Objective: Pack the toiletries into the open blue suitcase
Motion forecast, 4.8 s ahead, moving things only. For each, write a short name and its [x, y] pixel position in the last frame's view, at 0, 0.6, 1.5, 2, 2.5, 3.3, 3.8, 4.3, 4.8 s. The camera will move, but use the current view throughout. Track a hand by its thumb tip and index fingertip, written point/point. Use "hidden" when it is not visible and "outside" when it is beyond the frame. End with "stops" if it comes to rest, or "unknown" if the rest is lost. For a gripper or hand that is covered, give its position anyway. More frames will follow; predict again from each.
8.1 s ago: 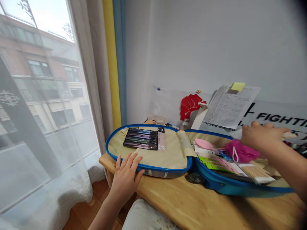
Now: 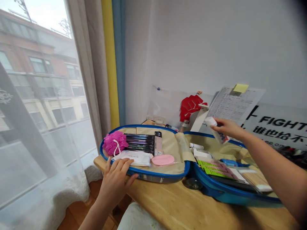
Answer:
toothpaste tube: [217, 130] [147, 146] [139, 149] stops
left hand: [135, 171]/[133, 161] [135, 170]/[134, 161] [135, 169]/[134, 157] [134, 170]/[134, 155] [134, 171]/[133, 158] stops
right hand: [204, 122]/[205, 122] [135, 144]/[137, 145] [127, 150]/[127, 147] [145, 149]/[146, 147] [145, 150]/[145, 145] [155, 137]/[156, 134] [201, 133]/[203, 131] [213, 157]/[214, 155] [222, 175]/[218, 172]

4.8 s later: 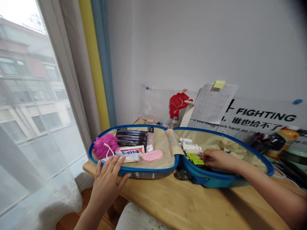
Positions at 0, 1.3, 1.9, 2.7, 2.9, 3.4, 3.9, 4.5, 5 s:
green and pink sachet: [199, 157] [198, 156] [174, 148] [148, 140] stops
green and pink sachet: hidden hidden hidden hidden hidden hidden [195, 157] [195, 157] [178, 147]

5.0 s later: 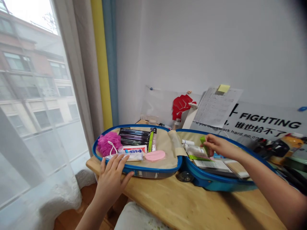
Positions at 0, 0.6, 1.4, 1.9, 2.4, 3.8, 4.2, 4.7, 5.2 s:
green and pink sachet: [181, 148] [160, 135] [153, 141] stops
green and pink sachet: [201, 158] [201, 158] [201, 158] [201, 158] [201, 158] [177, 129] [157, 139] [156, 142] [156, 142]

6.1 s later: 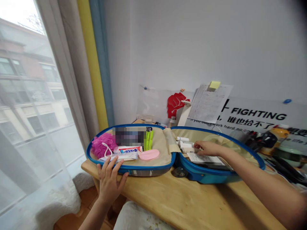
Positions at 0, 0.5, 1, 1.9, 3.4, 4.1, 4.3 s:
cream-colored tube: [193, 150] [192, 150] [192, 150] [191, 137] [124, 151] stops
small white tube: [186, 145] [186, 145] [186, 145] [186, 145] [186, 145] [186, 146] [187, 132]
right hand: [195, 152]/[194, 148] [194, 151]/[194, 149] [193, 151]/[194, 150] [195, 135]/[194, 135] [169, 131]/[170, 130] [188, 147]/[190, 145] [189, 137]/[192, 135]

